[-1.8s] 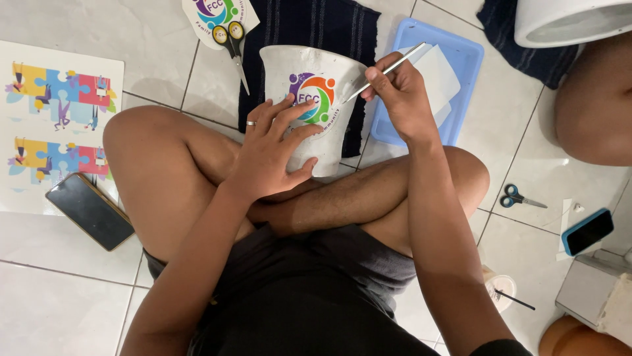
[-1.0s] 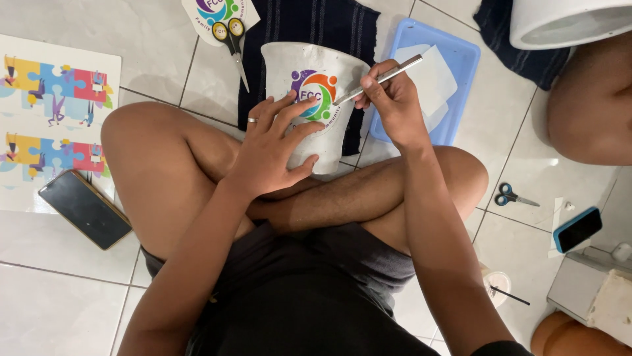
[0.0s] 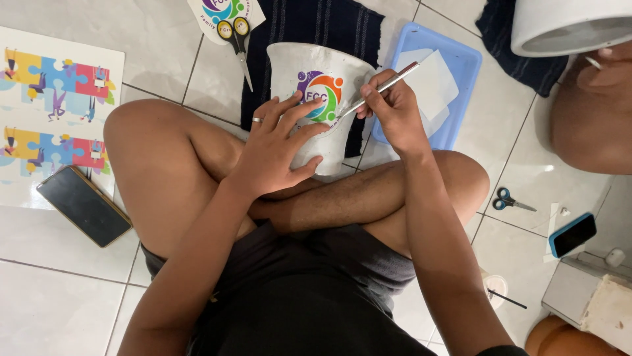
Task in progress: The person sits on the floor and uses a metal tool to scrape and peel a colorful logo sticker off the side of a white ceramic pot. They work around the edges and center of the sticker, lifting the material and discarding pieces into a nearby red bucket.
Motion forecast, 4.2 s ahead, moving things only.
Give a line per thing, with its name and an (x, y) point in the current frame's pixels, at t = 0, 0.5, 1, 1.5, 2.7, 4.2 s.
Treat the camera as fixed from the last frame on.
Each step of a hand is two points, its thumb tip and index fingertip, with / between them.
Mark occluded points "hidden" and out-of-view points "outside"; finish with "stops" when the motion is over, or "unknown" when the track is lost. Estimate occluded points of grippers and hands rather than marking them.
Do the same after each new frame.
right hand: (365, 86)/(366, 91) (372, 81)/(371, 85) (370, 75)/(371, 80) (371, 76)/(372, 80) (371, 82)/(373, 86) (374, 80)/(374, 84)

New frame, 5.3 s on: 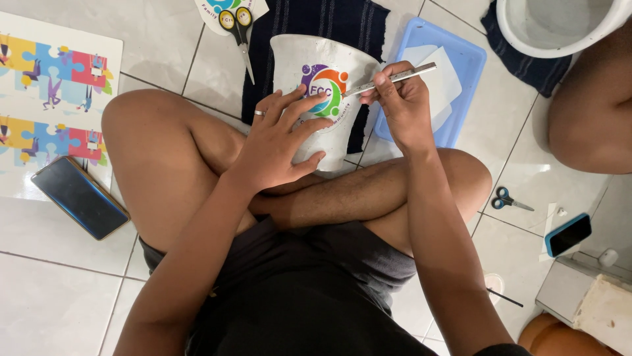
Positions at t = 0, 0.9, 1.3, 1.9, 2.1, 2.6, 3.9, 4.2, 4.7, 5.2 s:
left hand: (324, 150)/(328, 124) (324, 150)/(328, 124) (324, 150)/(328, 124) (324, 150)/(328, 125) (324, 150)/(328, 125) (323, 151)/(328, 125) (288, 109)/(286, 80) (267, 91)/(258, 64) (286, 84)/(272, 63) (289, 79)/(286, 76)
right hand: (377, 74)/(378, 79) (379, 71)/(377, 77) (378, 71)/(376, 77) (378, 70)/(376, 76) (378, 71)/(376, 77) (378, 72)/(375, 82) (393, 78)/(387, 86) (394, 78)/(387, 85) (400, 71)/(394, 81) (400, 60)/(388, 74)

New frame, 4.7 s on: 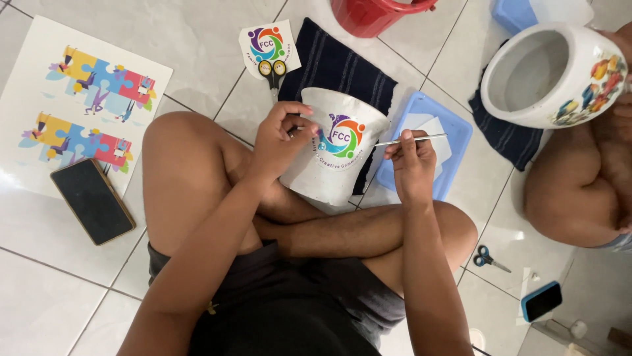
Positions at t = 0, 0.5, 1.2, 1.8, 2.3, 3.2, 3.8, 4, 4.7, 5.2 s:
slim metal craft knife: (409, 139) (405, 132) (382, 140) (390, 139) (400, 148) (404, 152) (381, 163) (380, 163) (394, 161) (406, 165)
colorful logo sticker piece: (341, 134) (338, 134) (341, 135) (348, 135) (349, 140) (344, 148) (334, 159) (333, 156) (352, 149) (337, 155)
left hand: (315, 126)/(307, 108) (320, 123)/(318, 120) (322, 128)/(332, 112) (342, 153)/(352, 140) (344, 143)/(356, 133) (342, 159)/(338, 166) (330, 170)/(336, 167) (330, 171)/(335, 157) (353, 162)/(359, 147) (333, 161)/(341, 160)
right hand: (408, 131)/(402, 138) (409, 123)/(397, 132) (377, 130)/(371, 140) (391, 129)/(382, 141) (402, 137)/(392, 146) (406, 142)/(394, 151) (381, 153)/(370, 163) (382, 153)/(368, 158) (395, 150)/(382, 156) (409, 155)/(395, 161)

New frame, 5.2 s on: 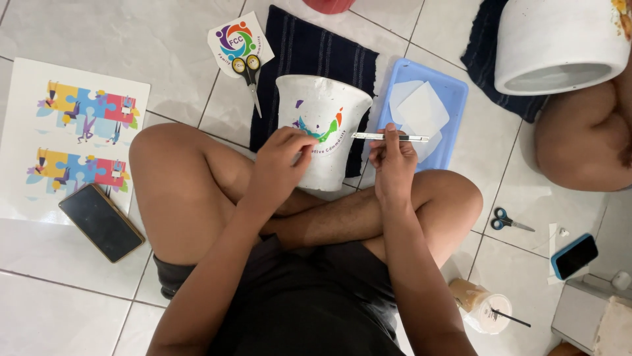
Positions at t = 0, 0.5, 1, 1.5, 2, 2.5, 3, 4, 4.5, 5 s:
slim metal craft knife: (390, 137) (387, 139) (385, 137) (340, 94) (331, 90) (352, 86) (427, 83) (431, 70) (425, 72) (425, 77)
colorful logo sticker piece: (315, 139) (303, 129) (293, 115) (285, 104) hidden hidden hidden hidden hidden hidden
left hand: (310, 146)/(317, 143) (295, 136)/(303, 125) (289, 129)/(295, 103) (270, 118)/(283, 97) (262, 115)/(275, 93) (268, 141)/(274, 134) (310, 56)/(309, 50) outside outside outside
right hand: (391, 126)/(379, 135) (389, 129)/(379, 137) (388, 128)/(379, 135) (329, 90)/(325, 93) (323, 83)/(316, 90) (349, 79)/(338, 87) (428, 75)/(411, 74) (439, 60)/(414, 65) (433, 61)/(409, 66) (434, 61)/(413, 68)

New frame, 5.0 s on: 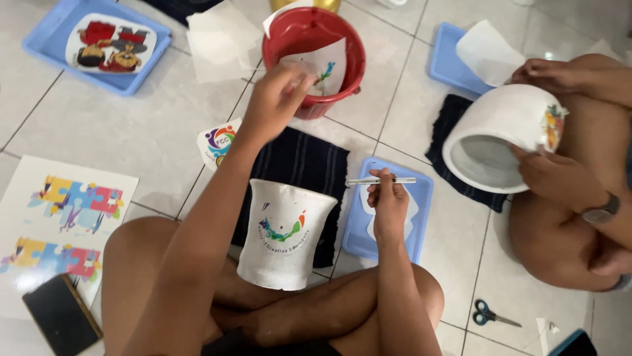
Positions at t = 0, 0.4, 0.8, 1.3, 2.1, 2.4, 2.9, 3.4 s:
slim metal craft knife: (381, 181) (375, 197) (382, 215) (353, 247) (342, 245) (342, 267) (355, 250) (353, 249)
white flared ceramic pot: (282, 234) (291, 234) (303, 240) (289, 237) (291, 233) (284, 237) (287, 231) (289, 231)
left hand: (313, 82)/(314, 78) (294, 191)/(292, 188) (313, 200)/(317, 191) (246, 217)/(242, 183) (257, 210)/(254, 184) (263, 224)/(259, 195) (295, 242)/(293, 232) (290, 233)/(285, 235)
right hand: (387, 169)/(371, 173) (389, 191)/(371, 191) (393, 212)/(377, 207) (363, 245)/(349, 237) (348, 253)/(346, 245) (343, 272)/(345, 262) (363, 251)/(359, 245) (360, 249)/(356, 246)

